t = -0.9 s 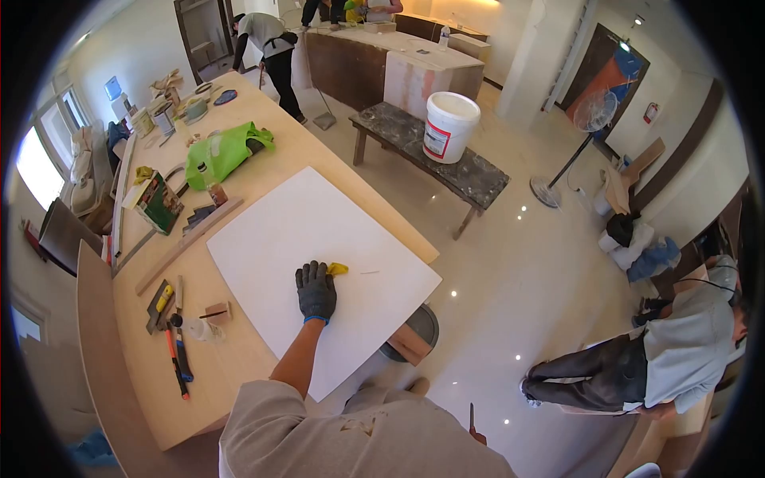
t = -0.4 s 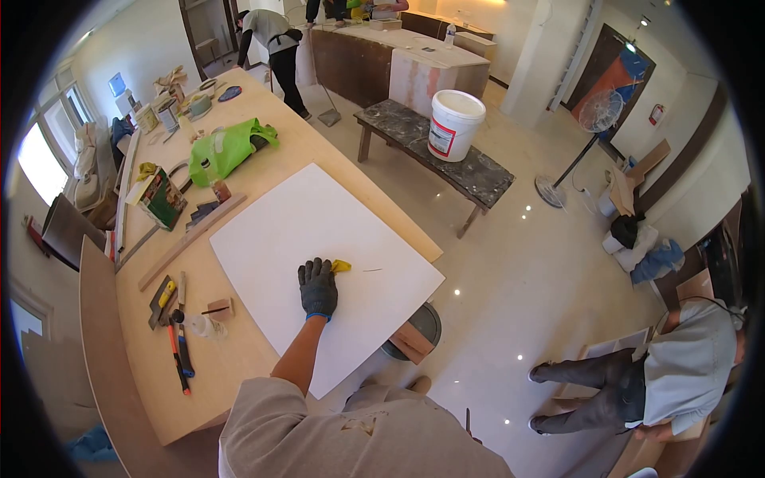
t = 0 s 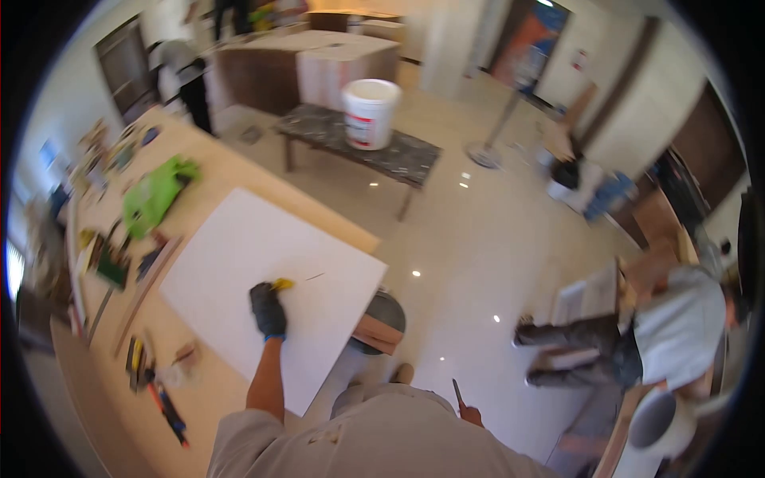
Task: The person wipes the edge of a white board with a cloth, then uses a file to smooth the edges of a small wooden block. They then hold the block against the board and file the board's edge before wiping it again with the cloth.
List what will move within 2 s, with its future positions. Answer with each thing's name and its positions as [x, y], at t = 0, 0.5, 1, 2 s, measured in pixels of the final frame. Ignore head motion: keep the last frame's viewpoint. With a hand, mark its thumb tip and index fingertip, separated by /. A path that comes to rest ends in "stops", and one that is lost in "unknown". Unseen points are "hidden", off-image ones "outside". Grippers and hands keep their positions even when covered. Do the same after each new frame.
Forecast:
left hand: [271, 294]/[272, 287] [278, 291]/[274, 286] [286, 287]/[271, 276] [284, 291]/[266, 280]
right hand: [460, 400]/[459, 417] [457, 405]/[457, 421] [458, 404]/[459, 421] [453, 389]/[455, 402]

